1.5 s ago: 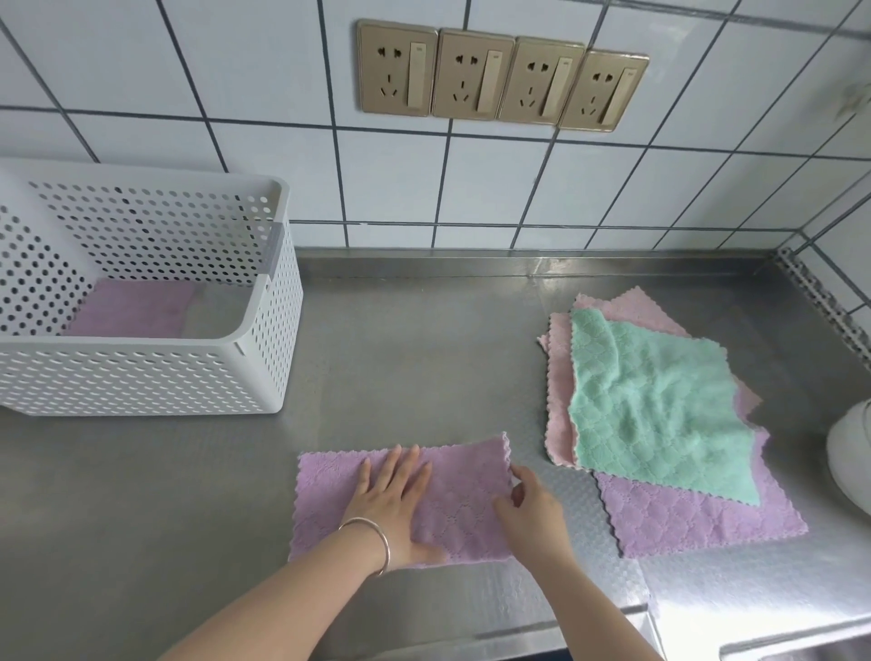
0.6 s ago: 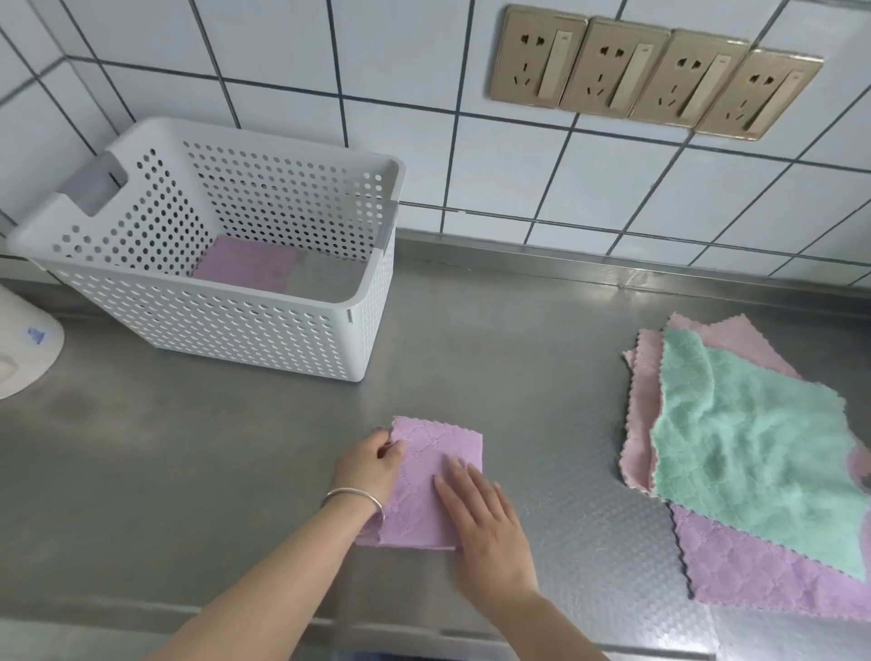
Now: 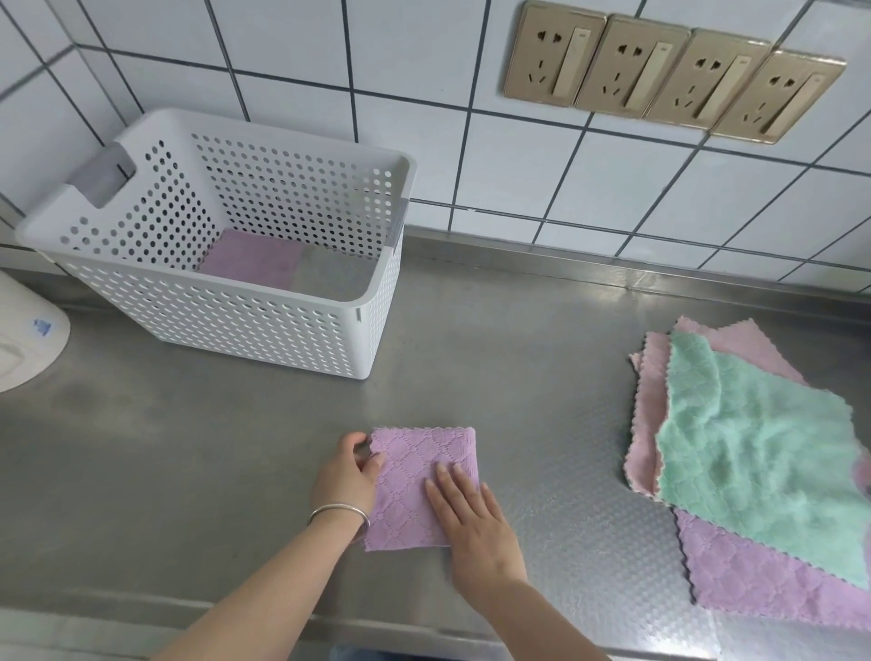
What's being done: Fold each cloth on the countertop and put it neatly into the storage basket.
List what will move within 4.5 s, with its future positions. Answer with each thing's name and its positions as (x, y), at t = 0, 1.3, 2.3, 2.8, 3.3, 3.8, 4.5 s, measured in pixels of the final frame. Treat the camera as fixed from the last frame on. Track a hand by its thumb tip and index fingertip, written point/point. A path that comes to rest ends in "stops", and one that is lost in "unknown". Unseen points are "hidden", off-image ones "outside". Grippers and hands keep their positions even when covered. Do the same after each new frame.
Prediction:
purple quilted cloth: (419, 488) (426, 477) (454, 469) (451, 348) (229, 126) (252, 230) (253, 267)
left hand: (378, 455)/(367, 440) (420, 486)/(408, 443) (419, 453)/(406, 456) (361, 309)/(360, 366) (164, 81)/(148, 109) (190, 213)/(200, 212) (200, 236)/(209, 239)
right hand: (458, 575)/(431, 481) (435, 477)/(445, 435) (480, 468)/(474, 473) (505, 334)/(483, 348) (294, 151)/(308, 179) (295, 246)/(306, 257) (281, 274)/(305, 273)

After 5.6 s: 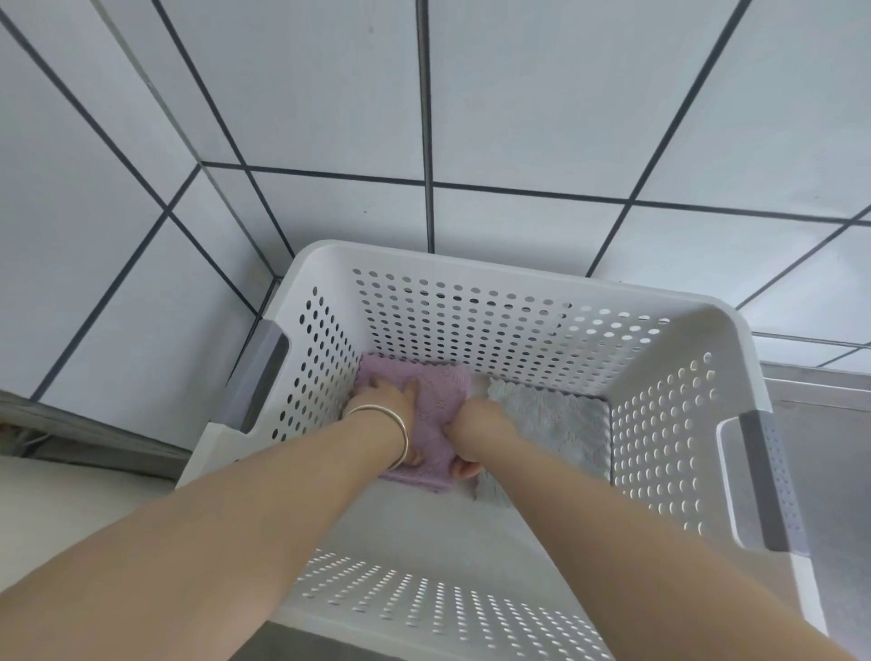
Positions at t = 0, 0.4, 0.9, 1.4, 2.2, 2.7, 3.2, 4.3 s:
purple quilted cloth: (422, 416) (425, 433) stops
left hand: (417, 456)/(411, 367) (441, 376)/(448, 356) outside outside outside outside outside outside
right hand: (459, 429)/(462, 454) (475, 374)/(486, 385) outside outside outside outside outside outside

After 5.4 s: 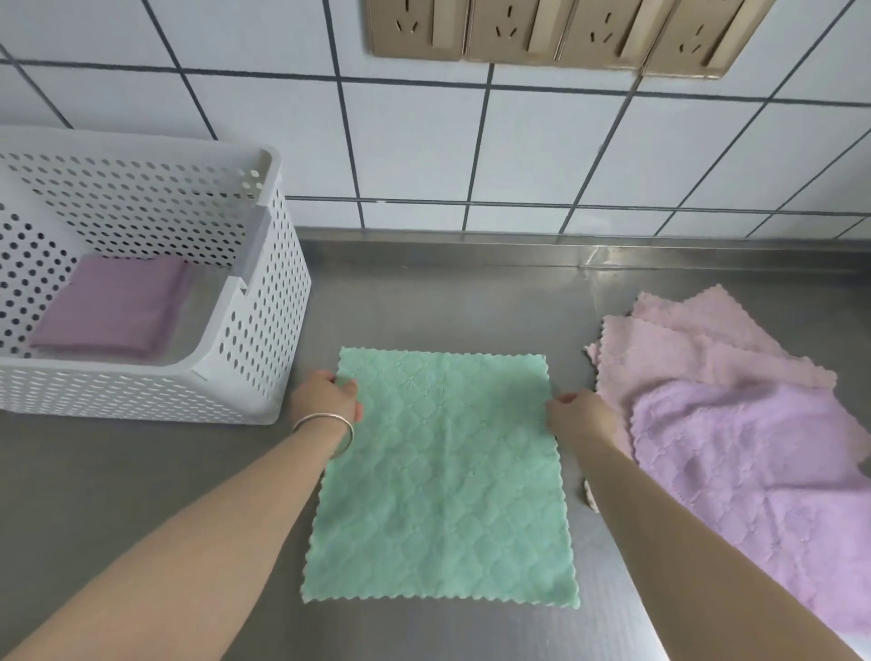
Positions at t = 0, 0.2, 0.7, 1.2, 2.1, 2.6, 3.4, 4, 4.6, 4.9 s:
green and pink two-sided cloth: (444, 470) (443, 471) (440, 466) (440, 466) (438, 463) (431, 483) (435, 539) (433, 517) stops
left hand: (346, 378)/(338, 380) (335, 377)/(340, 389) (418, 471)/(415, 438) (368, 491)/(346, 445) (327, 584)/(369, 558) (311, 565)/(344, 556) (319, 501)/(333, 508) (329, 463)/(332, 463) (322, 457)/(319, 491) (327, 456)/(322, 487)
right hand: (558, 407)/(552, 415) (549, 404)/(544, 423) (461, 463)/(454, 441) (510, 507)/(524, 461) (552, 582)/(524, 551) (555, 569)/(538, 584) (547, 513)/(547, 528) (538, 476)/(538, 491) (537, 473)/(546, 502) (537, 468)/(548, 498)

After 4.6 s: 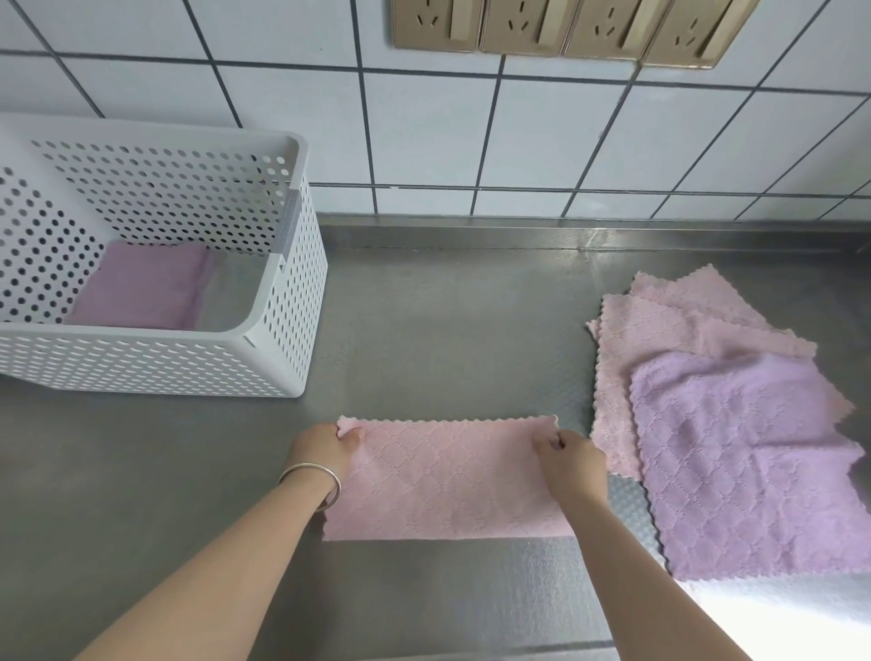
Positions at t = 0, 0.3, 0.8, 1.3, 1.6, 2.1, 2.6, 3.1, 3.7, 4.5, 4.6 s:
green and pink two-sided cloth: (448, 478) (447, 478) (450, 477) (453, 480) (450, 481) (448, 481) (416, 482) (401, 475) (386, 479) (392, 478) (395, 476)
left hand: (346, 427)/(344, 457) (350, 426)/(346, 454) (441, 483)/(437, 451) (383, 465)/(365, 435) (453, 501)/(442, 449) (486, 523)/(463, 464) (491, 442)/(485, 431) (369, 461)/(381, 449) (341, 458)/(337, 443) (375, 477)/(380, 431) (388, 480)/(378, 434)
right hand: (545, 437)/(555, 461) (545, 433)/(556, 458) (456, 497)/(461, 456) (517, 496)/(539, 463) (556, 485)/(579, 446) (552, 493)/(561, 495) (507, 478)/(497, 432) (416, 566)/(407, 475) (433, 532)/(416, 454) (406, 466)/(415, 446) (404, 468)/(417, 444)

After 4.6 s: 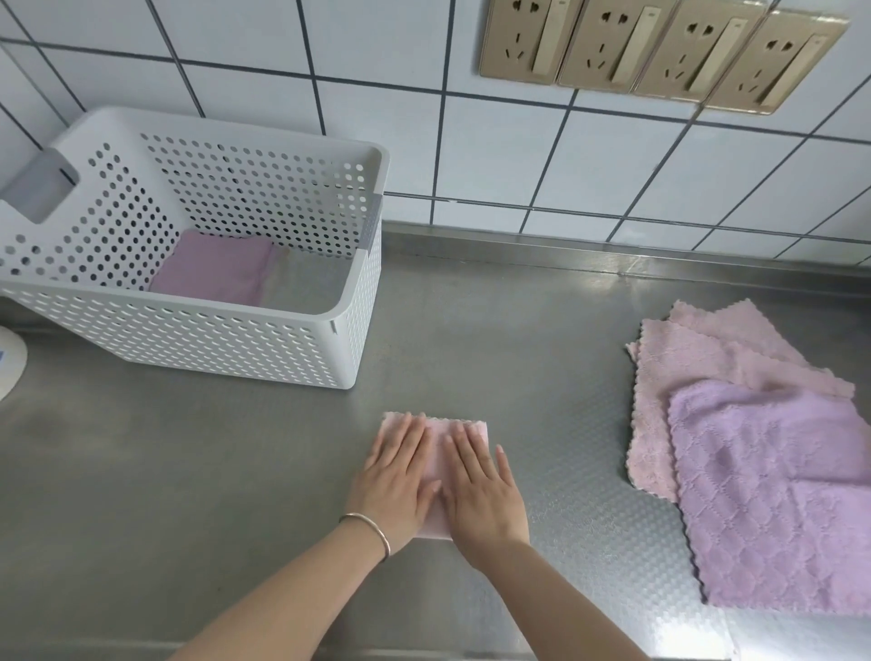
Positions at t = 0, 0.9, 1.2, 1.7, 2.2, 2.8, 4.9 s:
green and pink two-sided cloth: (435, 474) (432, 476) (430, 477) (444, 481) (458, 488) (209, 158) (321, 302)
left hand: (430, 478)/(420, 433) (428, 482)/(417, 430) (364, 452)/(358, 430) (394, 489)/(394, 492) (421, 458)/(418, 488) (24, 74)/(85, 142) (287, 265)/(283, 249)
right hand: (447, 466)/(457, 446) (441, 481)/(457, 431) (485, 469)/(490, 430) (488, 494)/(494, 498) (507, 467)/(512, 505) (320, 154)/(324, 202) (345, 280)/(355, 281)

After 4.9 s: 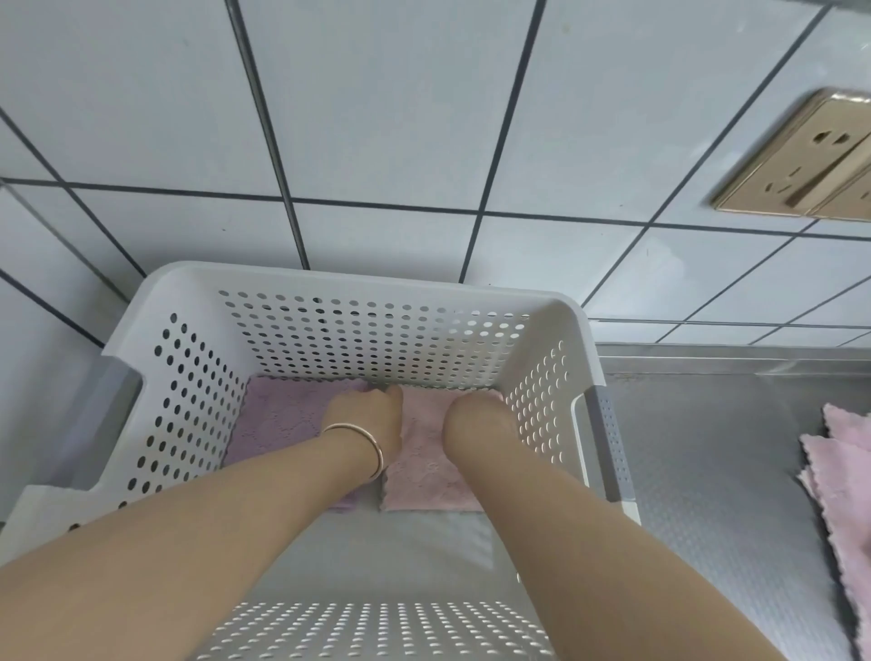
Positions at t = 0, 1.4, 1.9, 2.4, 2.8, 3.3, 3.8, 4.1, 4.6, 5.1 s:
green and pink two-sided cloth: (429, 450) hidden hidden hidden (463, 473) stops
purple and grey two-sided cloth: outside outside outside outside outside (840, 548) (745, 558) (700, 622) outside (654, 641)
left hand: (395, 419)/(381, 390) outside outside outside outside (813, 548)/(783, 499) outside outside outside (539, 507)/(527, 509)
right hand: (466, 427)/(466, 416) outside outside outside unknown

